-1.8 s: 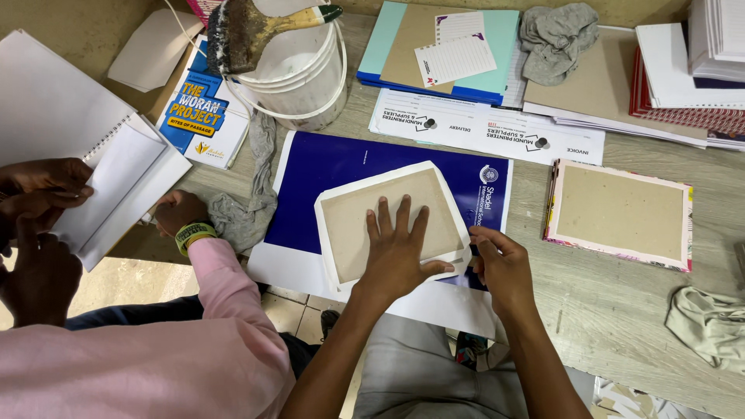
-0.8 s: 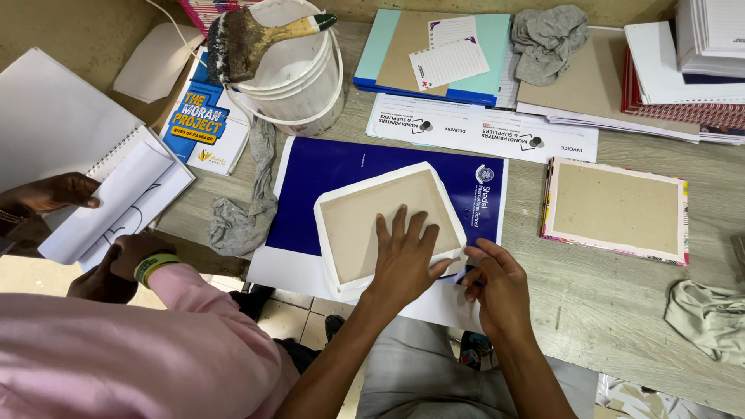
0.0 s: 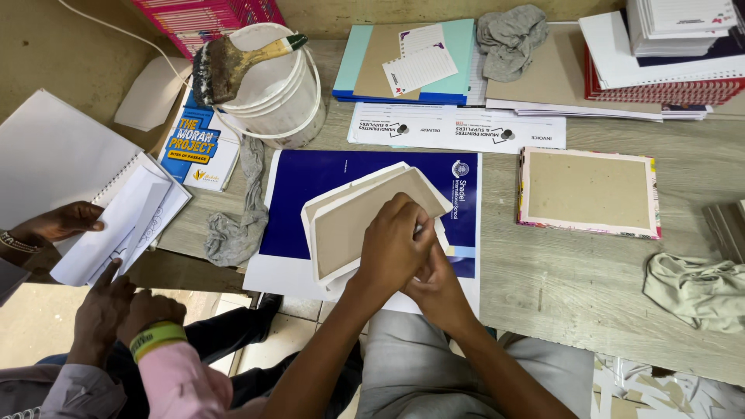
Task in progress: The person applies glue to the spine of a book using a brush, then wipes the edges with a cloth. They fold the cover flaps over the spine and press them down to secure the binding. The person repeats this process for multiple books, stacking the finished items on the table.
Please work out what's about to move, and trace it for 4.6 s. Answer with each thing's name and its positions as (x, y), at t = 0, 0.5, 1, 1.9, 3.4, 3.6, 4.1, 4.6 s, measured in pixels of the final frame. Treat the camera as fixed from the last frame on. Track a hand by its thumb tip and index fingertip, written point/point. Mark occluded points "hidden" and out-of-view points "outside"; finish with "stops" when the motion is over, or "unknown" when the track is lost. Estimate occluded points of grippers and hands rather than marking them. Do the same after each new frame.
grey cover board with pink and white paper edges: (378, 221) (547, 308) (578, 323) (576, 317) (578, 321) stops
crumpled pale green cloth: (696, 292) (696, 292) (696, 292) (696, 292) (612, 256) (624, 265) (606, 248) (615, 260)
left hand: (429, 227)/(420, 231) (585, 283)/(610, 224) (547, 268)/(551, 258) (608, 314)/(626, 278) (611, 324)/(588, 279) (611, 321)/(588, 270) (611, 319)/(578, 277) (610, 322)/(582, 276)
right hand: (392, 281)/(414, 221) (561, 291)/(555, 249) (616, 329)/(628, 298) (617, 324)/(639, 303) (600, 283)/(592, 280) (622, 300)/(612, 294) (605, 282)/(593, 282) (607, 290)/(602, 295)

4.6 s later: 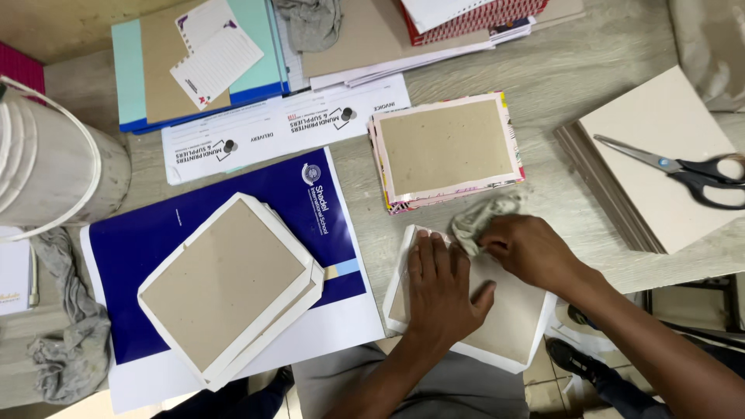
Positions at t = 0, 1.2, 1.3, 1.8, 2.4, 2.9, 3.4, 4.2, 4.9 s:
grey cover board with pink and white paper edges: (470, 298) (470, 299) (471, 296) (473, 304) (438, 283) (443, 310) (457, 317) (461, 272) (464, 281)
crumpled pale green cloth: (481, 219) (530, 235) (581, 246) (593, 220) (593, 220) (593, 220) (593, 220) (593, 220) (546, 222)
left hand: (495, 285)/(456, 249) (469, 274)/(452, 269) (469, 273)/(452, 267) (459, 341)/(463, 354) (425, 331)/(419, 316) (399, 303)/(409, 303) (432, 282)/(434, 263) (466, 254)/(452, 219) (478, 264)/(477, 231)
right hand: (487, 246)/(484, 252) (520, 258)/(518, 258) (567, 271)/(566, 272) (534, 265)/(537, 248) (509, 242)/(510, 244) (469, 270)/(476, 222) (498, 285)/(496, 258) (493, 266)/(512, 238) (536, 257)/(527, 253)

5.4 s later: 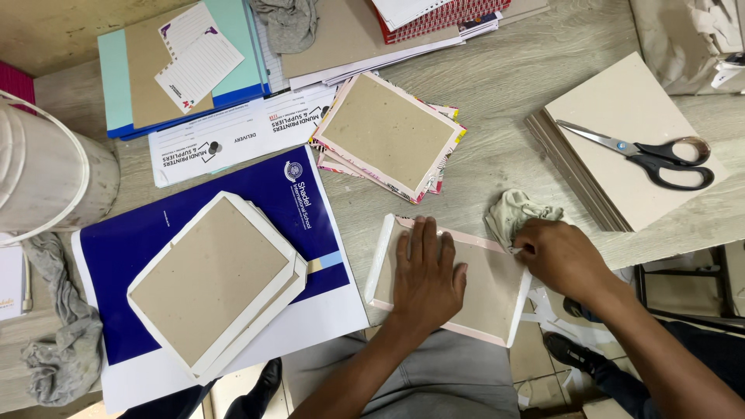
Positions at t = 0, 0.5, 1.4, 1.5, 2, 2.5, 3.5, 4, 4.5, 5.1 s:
grey cover board with pink and white paper edges: (449, 279) (448, 291) (452, 290) (454, 294) (450, 299) (463, 307) (533, 353) (521, 313) (490, 329) (423, 364)
crumpled pale green cloth: (518, 215) (508, 225) (544, 229) (558, 226) (542, 191) stops
left hand: (465, 264)/(448, 238) (467, 276)/(429, 230) (461, 277)/(429, 255) (462, 280)/(429, 256) (475, 319)/(433, 259) (422, 283)/(397, 248) (479, 296)/(478, 306) (403, 326)/(470, 300) (481, 304)/(476, 309) (451, 287)/(445, 308)
right hand: (521, 251)/(512, 251) (515, 262)/(510, 264) (538, 264)/(539, 268) (550, 254)/(549, 256) (444, 237)/(453, 244) (422, 258)/(420, 266) (494, 302)/(495, 314) (579, 255)/(569, 253) (512, 320)/(499, 274) (478, 310)/(459, 295)

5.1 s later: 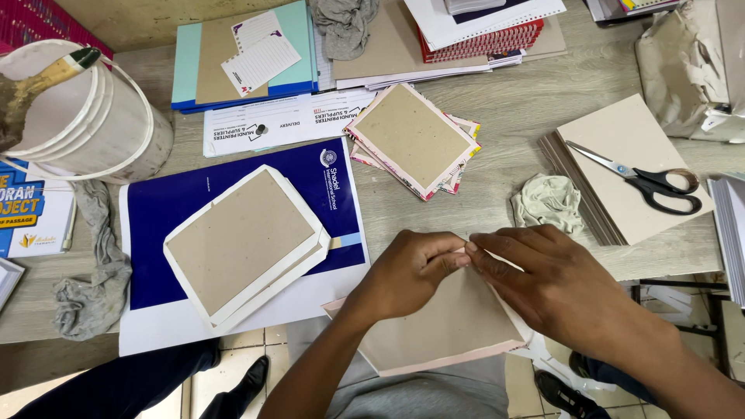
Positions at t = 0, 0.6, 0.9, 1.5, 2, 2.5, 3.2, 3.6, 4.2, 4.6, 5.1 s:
grey cover board with pink and white paper edges: (436, 317) (454, 277) (453, 307) (468, 277) (465, 269) (442, 284) (440, 286) (443, 287) (446, 295) (466, 261) (463, 281)
crumpled pale green cloth: (547, 205) (547, 205) (547, 205) (547, 205) (547, 205) (547, 198) (440, 200) (515, 239) (544, 185) stops
left hand: (468, 252)/(460, 273) (412, 208)/(404, 239) (432, 222)/(418, 234) (447, 244)/(431, 213) (452, 241)/(459, 216) (434, 253)/(459, 231) (445, 249)/(449, 249) (444, 249)/(448, 244) (452, 238)/(432, 220) (444, 222)/(429, 239) (428, 215)/(455, 240)
right hand: (489, 273)/(474, 259) (525, 247)/(514, 266) (516, 258)/(511, 253) (493, 235)/(494, 218) (472, 243)/(481, 216) (531, 234)/(542, 208) (449, 221)/(444, 222) (522, 262)/(518, 256) (478, 241)/(480, 243) (531, 206)/(529, 237) (515, 239)/(509, 244)

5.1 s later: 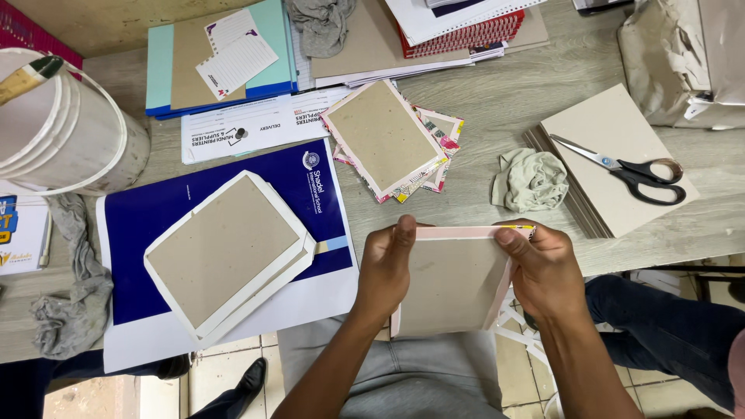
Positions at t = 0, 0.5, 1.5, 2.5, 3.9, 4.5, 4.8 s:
grey cover board with pink and white paper edges: (451, 279) (441, 252) (440, 337) (429, 293) (504, 339) (494, 348) (486, 322)
left hand: (411, 215)/(440, 239) (359, 214)/(352, 187) (461, 305)/(460, 309) (376, 231)/(360, 269) (466, 279)/(466, 295) (456, 281)/(476, 263) (380, 250)/(446, 264)
right hand: (502, 234)/(497, 238) (508, 277)/(524, 295) (470, 301)/(469, 304) (478, 295)/(469, 282) (474, 295)/(487, 313) (480, 296)/(491, 317) (520, 257)/(519, 274)

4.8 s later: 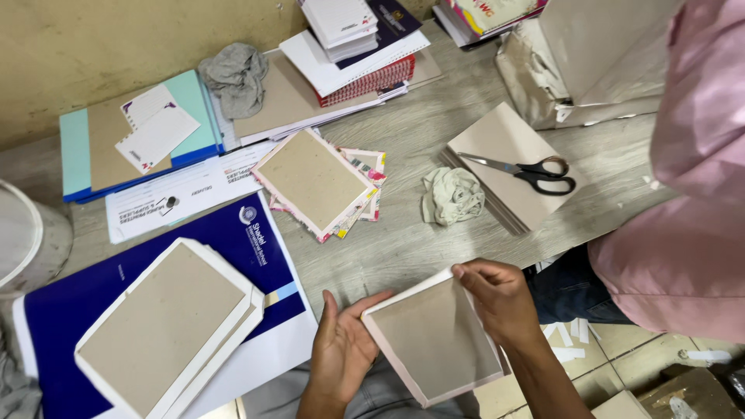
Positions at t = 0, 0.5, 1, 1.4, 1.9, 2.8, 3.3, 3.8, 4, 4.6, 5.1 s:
grey cover board with pink and white paper edges: (436, 338) (412, 336) (405, 357) (403, 365) (407, 292) (387, 309) (382, 300) (382, 304) (388, 303) (386, 318) (396, 318)
crumpled pale green cloth: (452, 196) (452, 196) (452, 196) (452, 196) (452, 196) (405, 201) (401, 222) (440, 237) (466, 217) (456, 211) (456, 211)
left hand: (324, 293)/(391, 292) (358, 296)/(367, 304) (353, 307)/(355, 323) (360, 313)/(376, 297) (386, 253)/(374, 234) (389, 274)/(398, 257) (384, 276)/(388, 270) (381, 274)/(388, 274) (378, 273)/(386, 272) (376, 260)/(365, 249) (371, 261)/(359, 242)
right hand: (453, 270)/(456, 285) (477, 266)/(450, 274) (447, 296)/(440, 302) (447, 300)/(434, 296) (429, 252)/(421, 231) (403, 229)/(398, 221) (403, 252)/(404, 258) (432, 265)/(435, 269) (459, 249)/(452, 242) (405, 263)/(420, 267) (435, 291)/(438, 313)

